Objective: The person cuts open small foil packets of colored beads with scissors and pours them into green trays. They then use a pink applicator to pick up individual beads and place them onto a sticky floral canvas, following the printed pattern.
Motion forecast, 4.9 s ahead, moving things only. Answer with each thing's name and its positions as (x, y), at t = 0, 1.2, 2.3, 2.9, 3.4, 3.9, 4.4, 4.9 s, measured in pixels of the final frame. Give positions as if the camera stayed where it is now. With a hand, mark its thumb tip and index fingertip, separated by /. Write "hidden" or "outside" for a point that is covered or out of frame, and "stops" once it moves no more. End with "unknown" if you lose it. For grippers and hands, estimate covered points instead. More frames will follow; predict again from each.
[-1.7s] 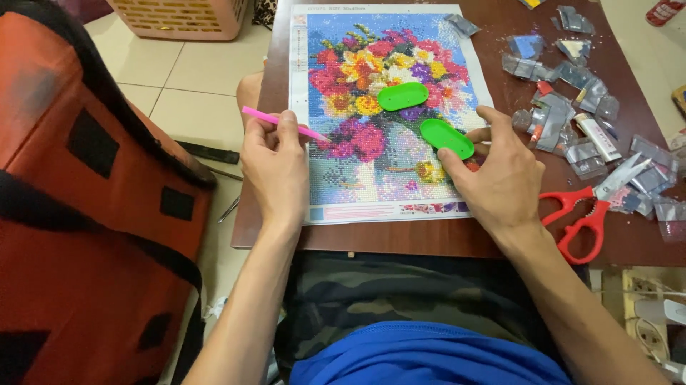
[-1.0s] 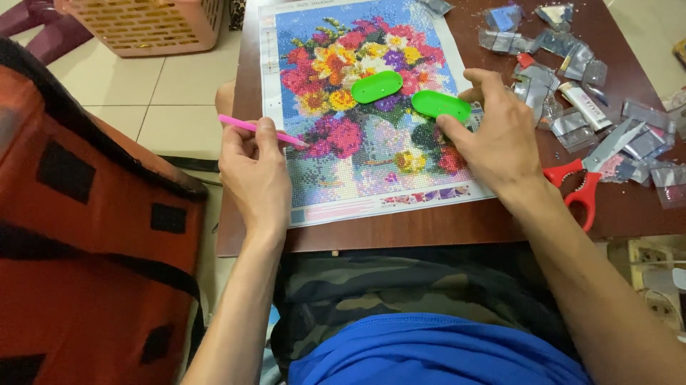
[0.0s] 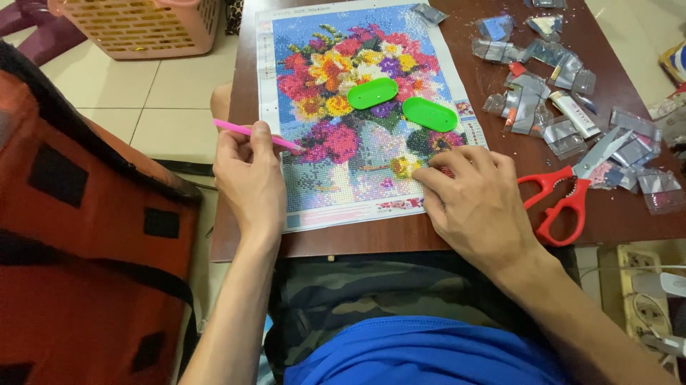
pink applicator pen: (258, 135) (257, 136) (258, 135) (258, 136) (258, 136) (258, 136) (373, 123) (434, 150)
left hand: (260, 124)/(265, 136) (256, 125)/(261, 135) (258, 125)/(264, 138) (258, 125)/(264, 138) (257, 126)/(261, 137) (257, 125)/(263, 137) (393, 130)/(387, 131) (451, 158)/(438, 160)
right hand: (425, 182)/(415, 176) (397, 194)/(397, 183) (450, 179)/(460, 154) (483, 197)/(479, 149) (471, 222)/(479, 174) (470, 213)/(467, 164) (473, 209)/(467, 172) (475, 202)/(466, 173)

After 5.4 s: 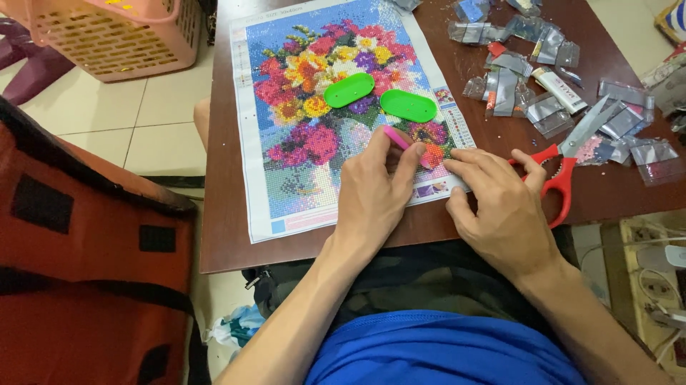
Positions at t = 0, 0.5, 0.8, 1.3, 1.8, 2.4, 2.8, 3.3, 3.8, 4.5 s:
pink applicator pen: (405, 143) (406, 145) (405, 145) (394, 139) (361, 131) (270, 135) (262, 132) (256, 135) (206, 135) (205, 139)
left hand: (420, 148)/(408, 152) (422, 152)/(412, 154) (421, 149)/(410, 155) (410, 141)/(401, 144) (375, 128)/(370, 130) (281, 128)/(278, 133) (269, 126)/(269, 131) (264, 126)/(264, 137) (215, 124)/(212, 130) (213, 128)/(213, 133)
right hand: (457, 190)/(446, 162) (456, 189)/(447, 163) (456, 189)/(446, 163) (455, 190)/(445, 163) (443, 199)/(431, 170) (427, 166)/(427, 131) (431, 146)/(428, 132) (418, 139)/(419, 132) (339, 146)/(340, 125) (290, 153)/(292, 130)

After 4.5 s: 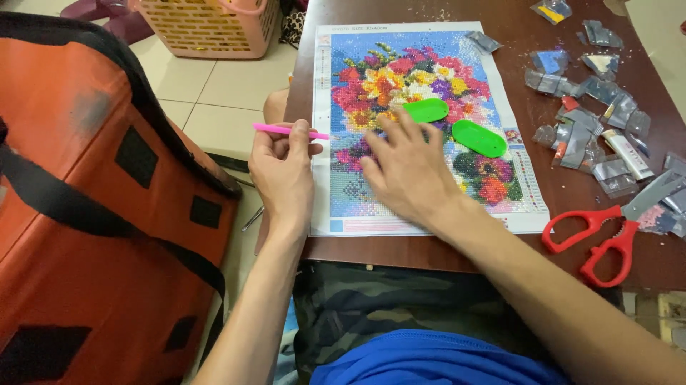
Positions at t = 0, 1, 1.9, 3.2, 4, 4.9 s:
pink applicator pen: (293, 132) (299, 135) (328, 110) (434, 173) (433, 177) (437, 178)
green oval tray: (479, 138) (479, 138) (479, 135) (492, 110) (487, 99) (491, 99)
green oval tray: (423, 111) (366, 113) (341, 133) stops
floral diamond painting canvas: (412, 123) (412, 123) (412, 123) (412, 131) (416, 134) (415, 139)
left hand: (304, 123)/(300, 127) (307, 130)/(306, 135) (346, 114)/(347, 120) (436, 178)/(421, 171) (435, 183)/(423, 176) (437, 186)/(425, 180)
right hand: (362, 159)/(365, 137) (376, 132)/(372, 78) (462, 140)/(476, 97) (483, 123)/(497, 77) (478, 112)/(484, 73) (441, 148)/(440, 125)

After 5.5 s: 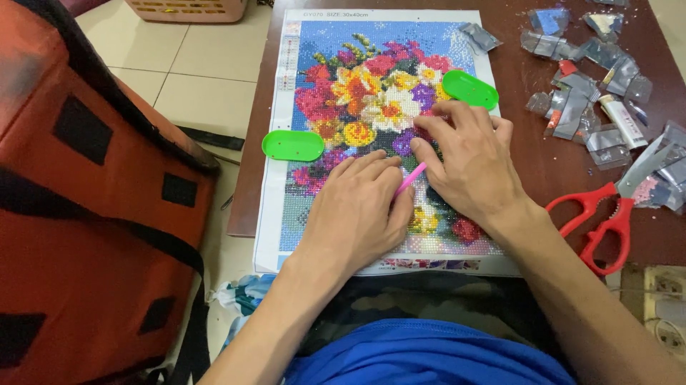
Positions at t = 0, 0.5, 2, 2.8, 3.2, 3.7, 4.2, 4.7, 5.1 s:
pink applicator pen: (407, 181) (407, 179) (338, 150) (364, 148) (384, 156) (387, 146) (369, 142) (349, 127) (302, 111)
green oval tray: (471, 90) (471, 90) (471, 90) (471, 90) (471, 85) (480, 76) (475, 81) stops
green oval tray: (294, 145) (294, 145) (297, 141) (332, 137) (348, 141) (352, 144) (346, 154) stops
left hand: (406, 191)/(396, 187) (407, 189)/(400, 181) (342, 153)/(329, 157) (363, 156)/(353, 162) (381, 162)/(368, 166) (386, 154)/(374, 164) (371, 149)/(359, 157) (352, 139)/(341, 147) (310, 118)/(301, 148)
right hand: (416, 142)/(418, 120) (404, 148)/(398, 127) (398, 147)/(411, 118) (428, 124)/(445, 85) (469, 101)/(483, 62) (478, 91)/(494, 48) (407, 121)/(412, 102) (385, 127)/(397, 107) (378, 129)/(391, 105)

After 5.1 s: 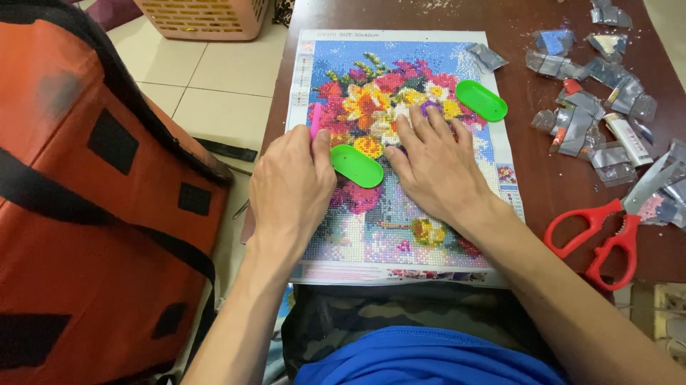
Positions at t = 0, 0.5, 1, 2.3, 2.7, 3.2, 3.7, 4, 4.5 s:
green oval tray: (481, 101) (481, 101) (502, 90) (502, 90) (502, 90) (507, 82) stops
right hand: (386, 143)/(399, 121) (418, 134)/(436, 106) (443, 127)/(461, 104) (434, 140)/(451, 111) (446, 134)/(463, 108) (460, 118)/(478, 101) (461, 122)/(476, 102) (462, 120)/(478, 105) (450, 109)/(469, 95)

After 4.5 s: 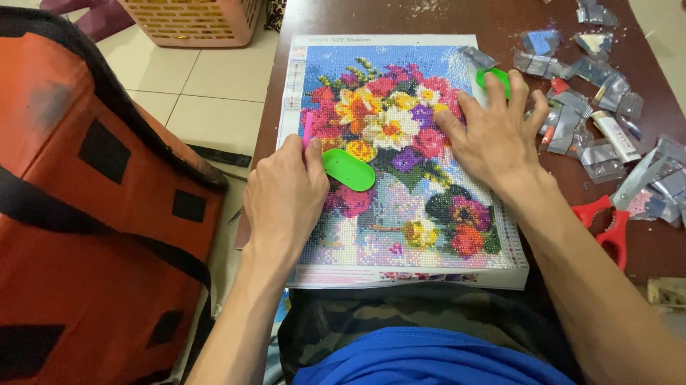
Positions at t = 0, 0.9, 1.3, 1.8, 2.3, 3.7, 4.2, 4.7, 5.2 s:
pink applicator pen: (308, 132) (306, 131) (305, 131) (306, 131) (303, 132) (304, 133) (305, 132) (286, 115) (304, 131)
left hand: (313, 143)/(301, 171) (312, 142)/(301, 170) (312, 143)/(301, 170) (310, 143)/(301, 169) (310, 144)/(301, 170) (310, 144)/(300, 169) (312, 143)/(300, 169) (301, 119)/(299, 143) (321, 125)/(318, 140)
right hand: (442, 112)/(461, 97) (438, 135)/(464, 110) (441, 141)/(460, 113) (422, 144)/(446, 111) (389, 164)/(399, 128) (436, 157)/(453, 126) (448, 162)/(471, 132) (351, 193)/(365, 140) (357, 188)/(361, 138)

